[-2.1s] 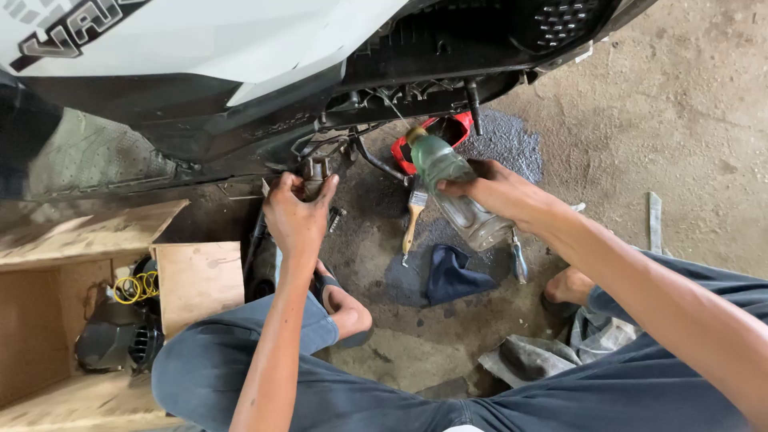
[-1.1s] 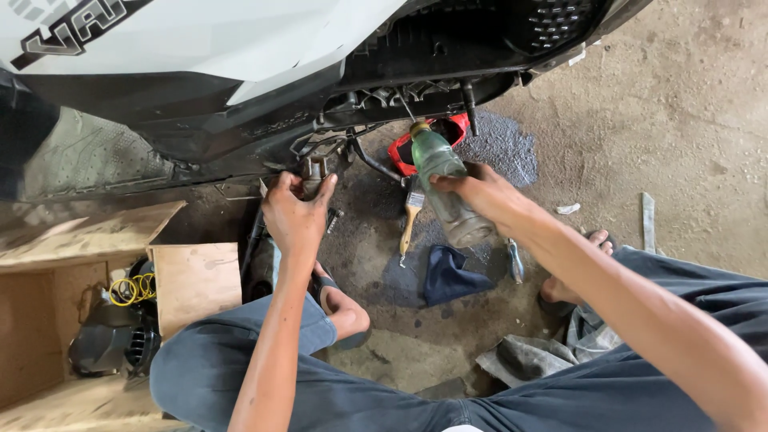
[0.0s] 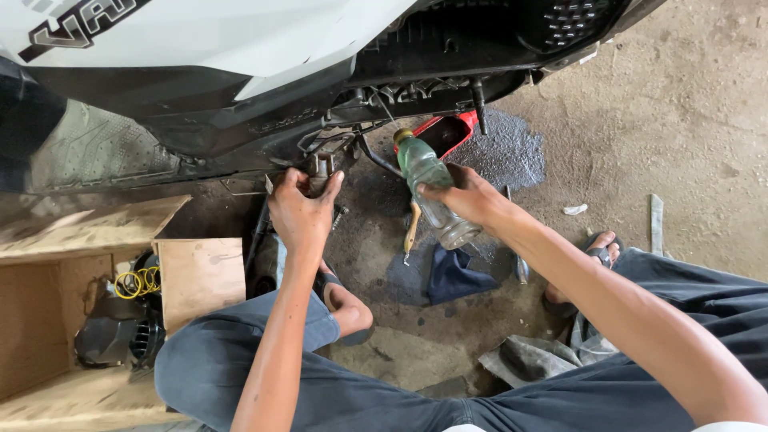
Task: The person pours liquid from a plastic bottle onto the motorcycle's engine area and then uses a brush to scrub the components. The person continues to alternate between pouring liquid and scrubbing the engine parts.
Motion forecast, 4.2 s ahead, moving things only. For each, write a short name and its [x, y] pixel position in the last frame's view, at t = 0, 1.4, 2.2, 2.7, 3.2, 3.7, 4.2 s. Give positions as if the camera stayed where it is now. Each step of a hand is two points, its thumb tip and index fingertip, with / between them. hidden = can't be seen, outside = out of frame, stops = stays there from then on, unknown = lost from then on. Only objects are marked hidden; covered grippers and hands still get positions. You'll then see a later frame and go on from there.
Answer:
clear plastic bottle with yellow cap: [434, 188] [418, 203] [421, 201] [423, 198] [420, 201] [402, 198] [392, 198]
right hand: [412, 196]/[421, 186] [401, 209]/[417, 184] [403, 207]/[424, 182] [411, 208]/[425, 186] [403, 208]/[411, 186] [381, 206]/[397, 180] [373, 204]/[393, 177]

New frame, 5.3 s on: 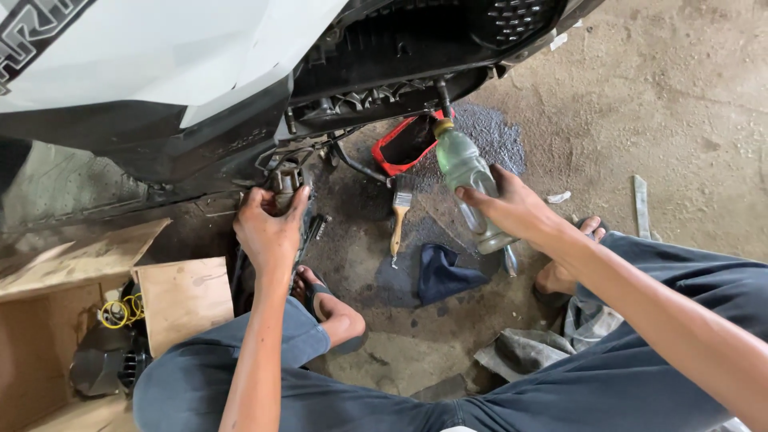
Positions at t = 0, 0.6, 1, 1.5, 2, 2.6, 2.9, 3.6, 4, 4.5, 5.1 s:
clear plastic bottle with yellow cap: [473, 187] [469, 196] [461, 206] [468, 202] [481, 201] [489, 195] [492, 193] [483, 195] [468, 201] [472, 205] [513, 164]
right hand: [443, 199]/[474, 170] [457, 208]/[467, 193] [449, 216]/[470, 187] [451, 214]/[459, 197] [455, 208]/[471, 192] [474, 197]/[486, 195] [477, 196]/[488, 186] [465, 194]/[474, 197] [458, 200]/[465, 204] [440, 212]/[467, 200] [499, 181]/[523, 157]

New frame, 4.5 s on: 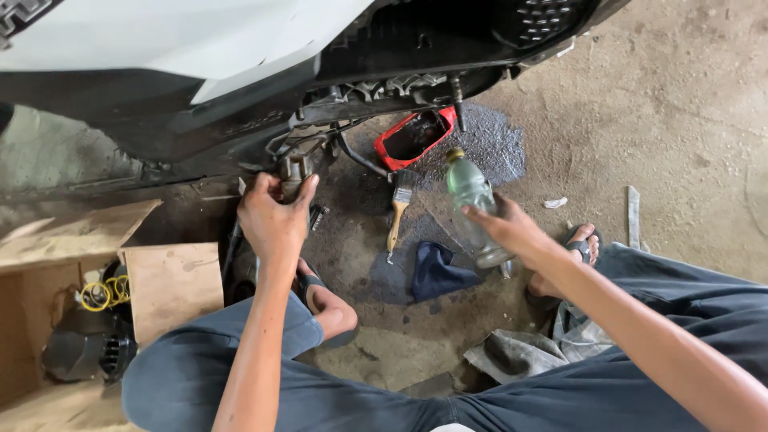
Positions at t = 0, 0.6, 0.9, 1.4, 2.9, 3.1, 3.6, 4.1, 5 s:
clear plastic bottle with yellow cap: [478, 208] [519, 170] [529, 170] [509, 194] [456, 222] [453, 223] [446, 220] [441, 232] [404, 234]
right hand: [446, 213]/[472, 203] [505, 186]/[528, 164] [518, 190]/[537, 163] [496, 212]/[518, 190] [430, 228]/[452, 202] [426, 229]/[443, 206] [432, 230]/[456, 202] [435, 225]/[444, 228] [399, 224]/[407, 237]

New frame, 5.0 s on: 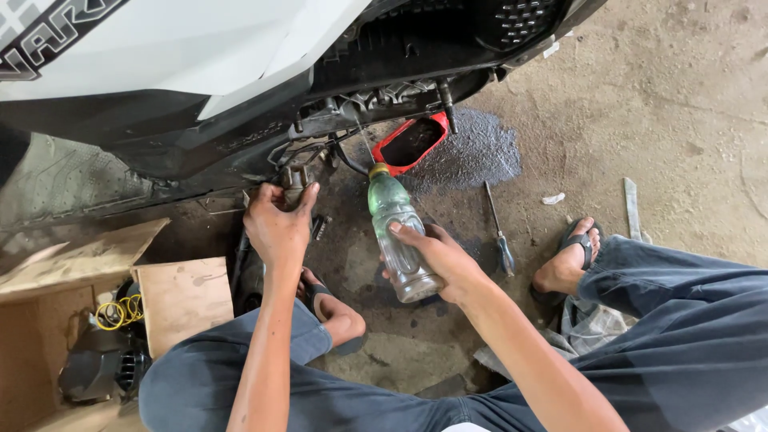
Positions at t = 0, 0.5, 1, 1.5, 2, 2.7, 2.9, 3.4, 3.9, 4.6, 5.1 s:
clear plastic bottle with yellow cap: [400, 234] [406, 221] [405, 222] [394, 227] [391, 230] [389, 227] [380, 247] [421, 226] [402, 231] [440, 225] [451, 219]
right hand: [393, 225]/[402, 238] [398, 216]/[401, 228] [398, 218]/[402, 227] [385, 225]/[394, 230] [377, 230]/[396, 231] [377, 227]/[385, 229] [375, 244]/[384, 240] [411, 217]/[423, 226] [388, 226]/[395, 237] [434, 217]/[438, 230] [441, 209]/[449, 223]

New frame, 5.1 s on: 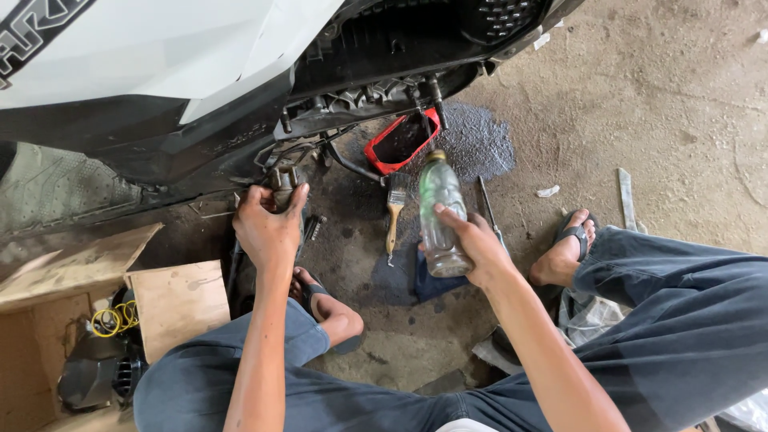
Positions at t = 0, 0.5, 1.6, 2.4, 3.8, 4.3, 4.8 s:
clear plastic bottle with yellow cap: [443, 215] [416, 225] [434, 210] [440, 210] [477, 216] [472, 206] [472, 206]
right hand: [433, 205]/[441, 219] [407, 220]/[422, 230] [428, 201]/[438, 213] [439, 204]/[446, 216] [457, 232]/[481, 215] [379, 248]/[400, 237] [383, 256]/[396, 241]

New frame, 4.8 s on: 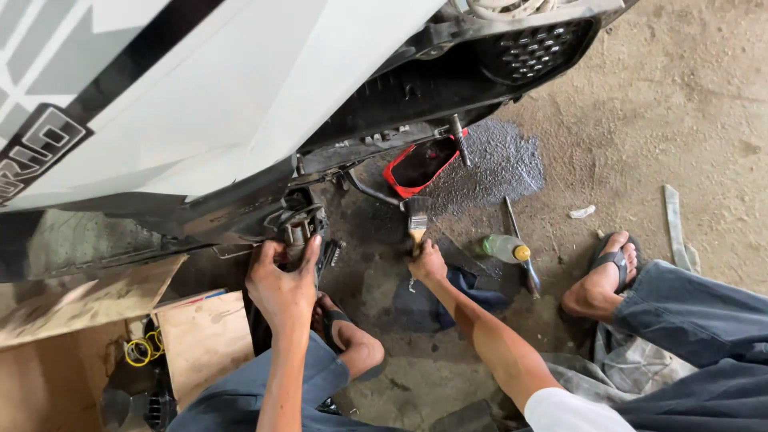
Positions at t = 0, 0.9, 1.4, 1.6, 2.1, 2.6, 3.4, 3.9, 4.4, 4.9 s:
paintbrush with wooden handle: [416, 233] [446, 214] [342, 164] [339, 164] [338, 158] [344, 156] [335, 159] [332, 171] [340, 172] [339, 174]
right hand: [410, 264]/[424, 247] [446, 213]/[447, 220] [321, 167]/[328, 158] [326, 169]/[333, 157] [327, 172]/[336, 156] [336, 168]/[347, 146] [317, 165]/[329, 151] [309, 169]/[322, 167] [323, 180]/[336, 170] [323, 180]/[328, 177]

